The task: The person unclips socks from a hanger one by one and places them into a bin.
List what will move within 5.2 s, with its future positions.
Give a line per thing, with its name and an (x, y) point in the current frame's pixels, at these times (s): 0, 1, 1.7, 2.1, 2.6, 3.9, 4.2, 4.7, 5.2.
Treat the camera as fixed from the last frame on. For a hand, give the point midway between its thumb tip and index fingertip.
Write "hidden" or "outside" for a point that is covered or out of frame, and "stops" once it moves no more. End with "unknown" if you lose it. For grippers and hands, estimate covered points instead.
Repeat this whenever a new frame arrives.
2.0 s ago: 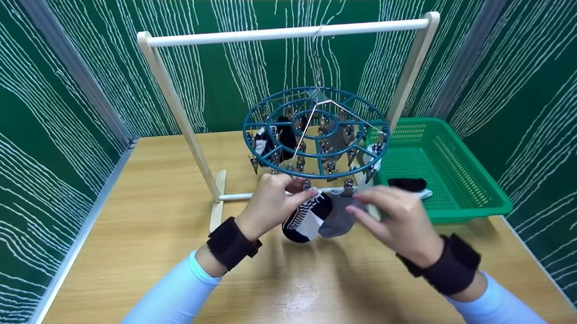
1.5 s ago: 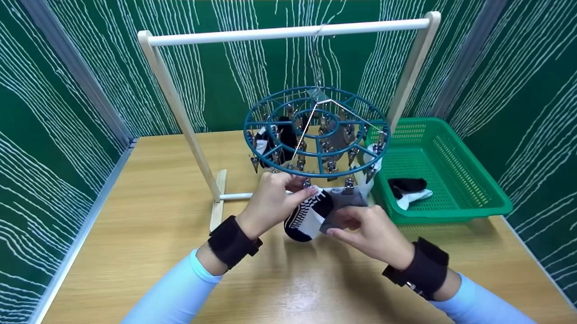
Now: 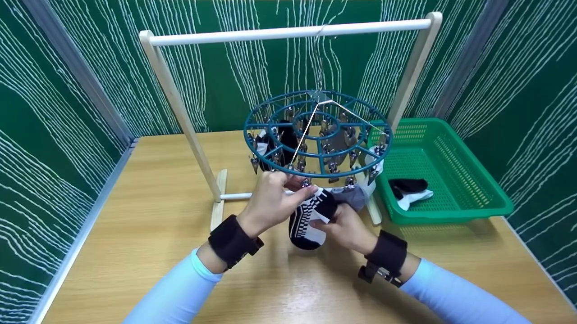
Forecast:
black and white patterned sock: (311, 219) (315, 228) (322, 230) (332, 225) (361, 206) (436, 128) (439, 117) (431, 127) (409, 149)
left hand: (325, 185) (321, 184) (318, 185) (318, 185) (316, 183) stops
right hand: (321, 217) (330, 232) (332, 229) (340, 223) (368, 210) (448, 135) (451, 126) (451, 139) (436, 157)

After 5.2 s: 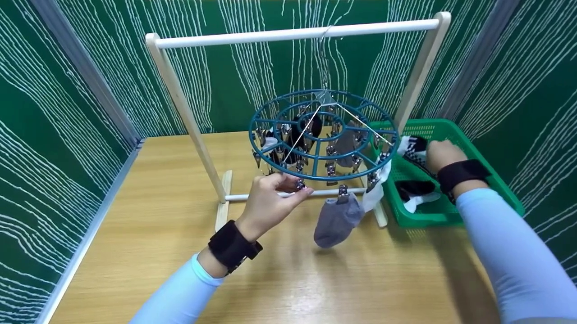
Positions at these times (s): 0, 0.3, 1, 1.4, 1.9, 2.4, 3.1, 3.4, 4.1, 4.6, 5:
black and white patterned sock: (416, 151) (404, 182) (406, 188) (418, 189) stops
left hand: (318, 187) (318, 186) (318, 184) (317, 184) (314, 184) (303, 183) (316, 172) (307, 167) (300, 177) (321, 186) (322, 187)
right hand: (443, 159) (425, 172) (422, 180) (416, 172) (421, 152) (424, 146) (403, 147) (401, 149) (392, 158) stops

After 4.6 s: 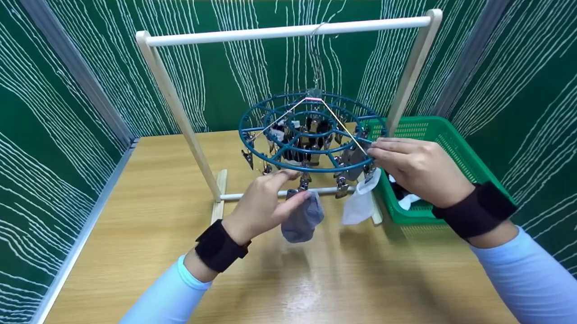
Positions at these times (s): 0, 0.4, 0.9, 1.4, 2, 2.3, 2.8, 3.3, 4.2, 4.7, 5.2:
gray sock: (303, 217) (303, 217) (303, 217) (303, 217) (303, 217) (303, 217) (304, 218) (305, 220) (306, 223) (313, 238) (327, 237)
right hand: (384, 156) (383, 157) (383, 162) (391, 172) (347, 221) (330, 223) (310, 216) (312, 214) (316, 224) (322, 233) (335, 233)

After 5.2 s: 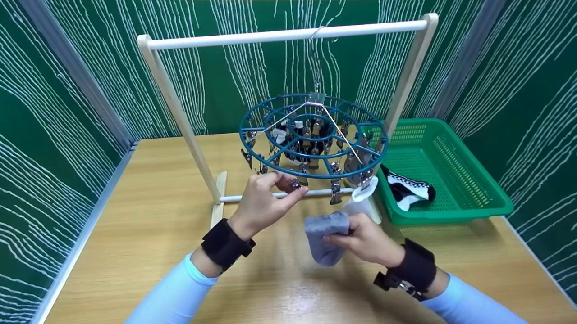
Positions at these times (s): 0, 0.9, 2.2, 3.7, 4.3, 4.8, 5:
gray sock: (326, 238) (390, 202) (429, 149) (402, 188) (408, 185) stops
right hand: (334, 234) (395, 194) (449, 143) (410, 177) (405, 176) (408, 156) (408, 153)

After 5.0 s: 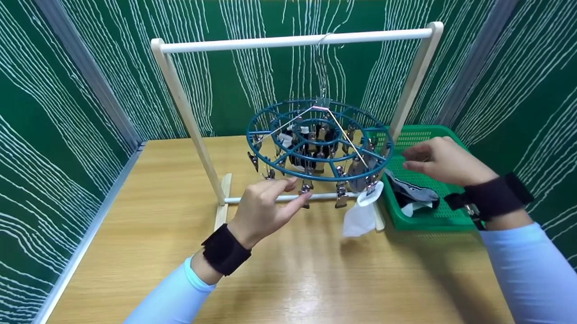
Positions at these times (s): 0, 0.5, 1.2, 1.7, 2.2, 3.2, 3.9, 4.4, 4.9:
left hand: (315, 188) (328, 182) (331, 176) (310, 168) (289, 162) (269, 150) (315, 193) (329, 197) (327, 198)
right hand: (412, 159) (407, 147) (397, 154) (391, 159) (387, 164) (376, 173) stops

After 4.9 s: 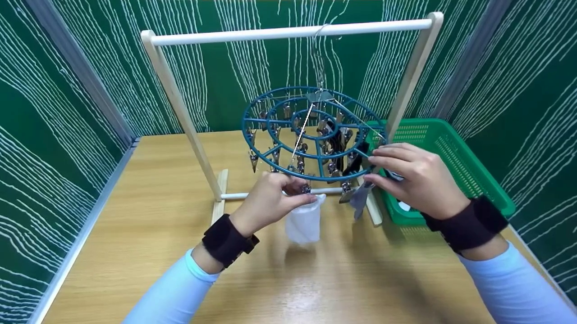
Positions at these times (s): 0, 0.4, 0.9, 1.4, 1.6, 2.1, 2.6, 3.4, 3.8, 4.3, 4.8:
white sock: (304, 221) (304, 221) (304, 221) (304, 221) (308, 219) (310, 214) (312, 214) (318, 227) (325, 240) (353, 223) (391, 192)
left hand: (325, 192) (325, 192) (324, 191) (323, 190) (324, 190) (324, 190) (321, 187) (316, 185) (315, 189) (313, 185) (313, 183)
right hand: (377, 169) (380, 186) (358, 213) (336, 216) (326, 215) (323, 206) (323, 206) (332, 224) (338, 224) (362, 208) (403, 176)

